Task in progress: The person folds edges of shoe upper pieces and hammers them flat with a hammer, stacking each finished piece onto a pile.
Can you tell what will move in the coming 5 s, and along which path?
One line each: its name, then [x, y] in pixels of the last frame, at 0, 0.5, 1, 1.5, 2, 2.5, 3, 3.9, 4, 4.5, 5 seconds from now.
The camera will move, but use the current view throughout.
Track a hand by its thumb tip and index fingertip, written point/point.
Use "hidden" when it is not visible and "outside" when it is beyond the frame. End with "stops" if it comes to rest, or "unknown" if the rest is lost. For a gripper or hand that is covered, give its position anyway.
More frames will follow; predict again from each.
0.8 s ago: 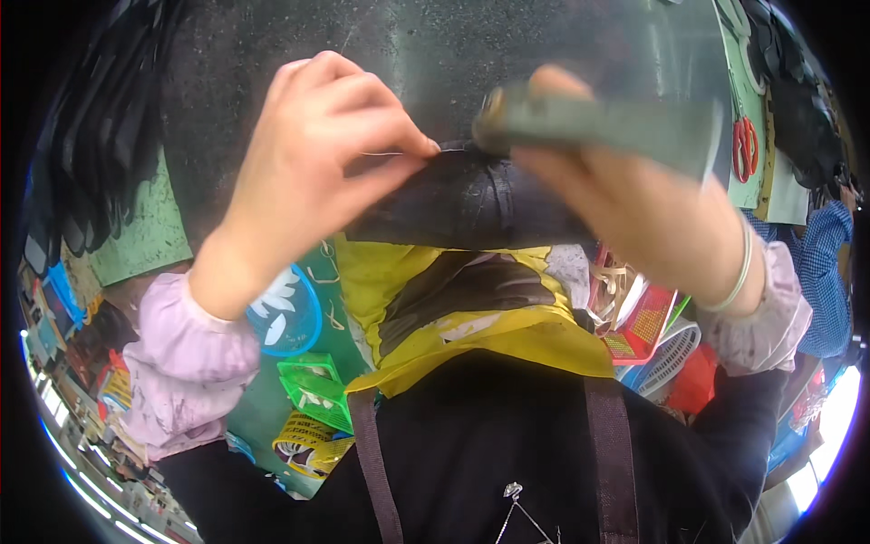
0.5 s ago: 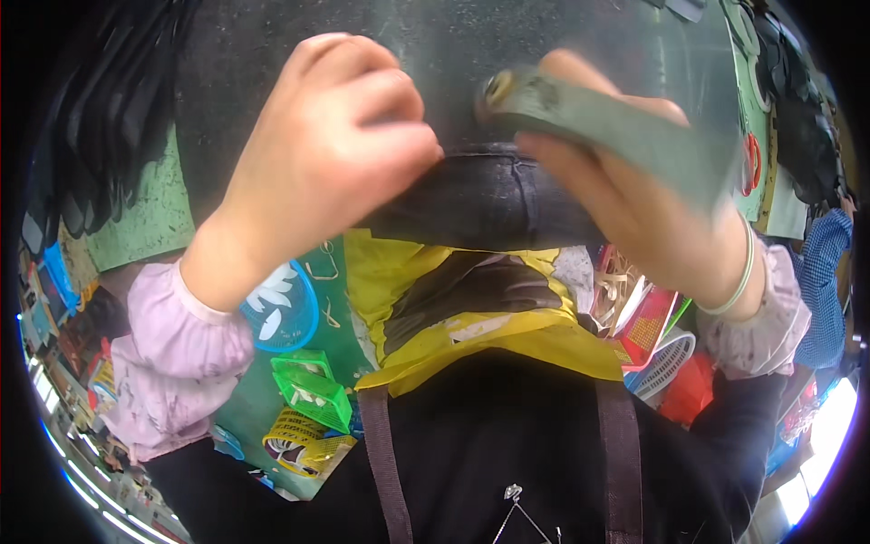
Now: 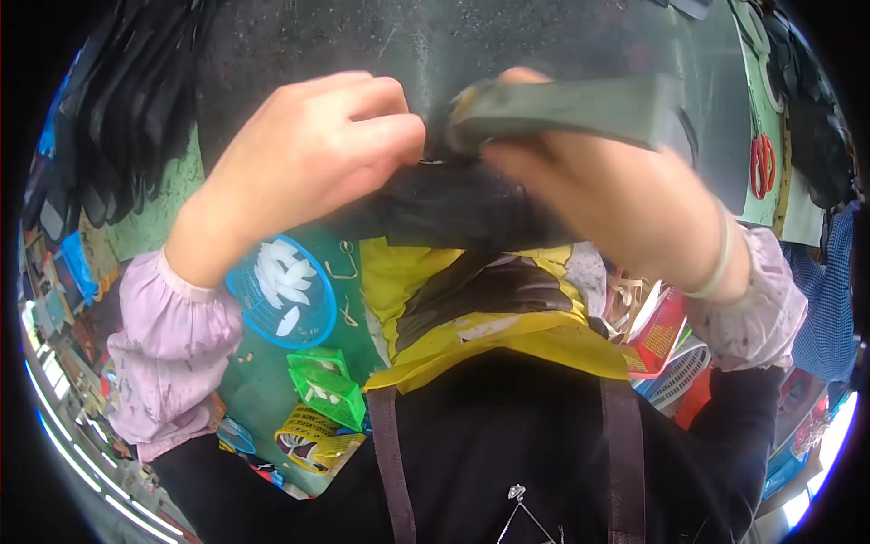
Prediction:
metal cobbler's hammer: [551, 112] [688, 147] [635, 150] [602, 192] [558, 138] [729, 38] outside outside outside [744, 0] [707, 209]
black shoe upper with grey end patches: [496, 204] [607, 189] [580, 199] [558, 212] [562, 213] [615, 171] outside [220, 24] stops
black shoe upper with grey end patches: hidden hidden hidden hidden hidden outside outside outside outside [437, 204] [449, 165]
left hand: [373, 156]/[388, 145] [501, 162]/[526, 150] [450, 158]/[477, 134] [437, 159]/[470, 141] [432, 157]/[439, 148] [587, 117]/[622, 71] [209, 89]/[243, 46] unknown
right hand: [519, 154]/[496, 129] [631, 194]/[619, 142] [588, 185]/[568, 148] [570, 192]/[545, 155] [537, 152]/[521, 118] [692, 41]/[679, 11] outside outside outside outside [673, 215]/[673, 191]

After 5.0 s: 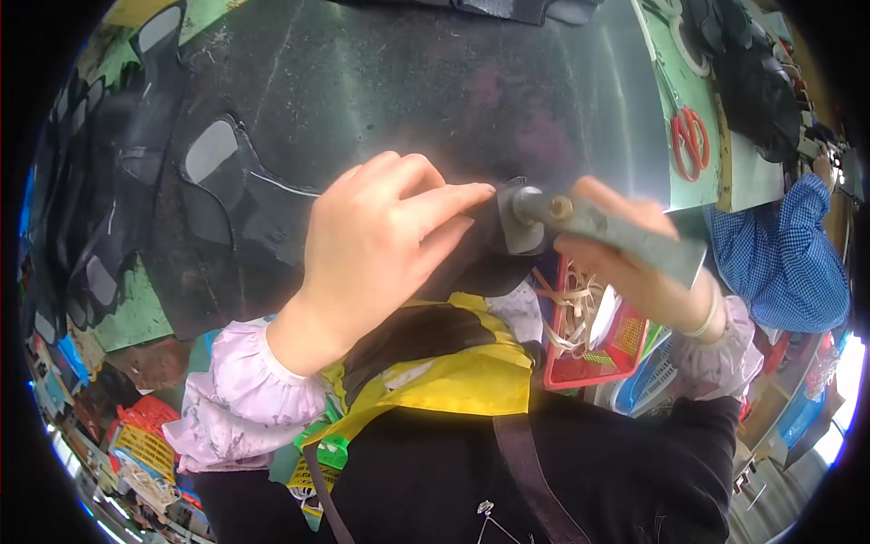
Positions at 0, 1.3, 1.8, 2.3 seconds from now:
metal cobbler's hammer: [605, 228] [532, 255] [613, 220] [557, 261]
black shoe upper with grey end patches: [347, 238] [365, 263] [441, 242] [438, 252]
left hand: [449, 223]/[480, 191] [367, 237]/[369, 230] [453, 208]/[453, 189] [418, 222]/[425, 189]
right hand: [563, 246]/[561, 219] [489, 253]/[457, 217] [572, 231]/[558, 185] [535, 234]/[506, 201]

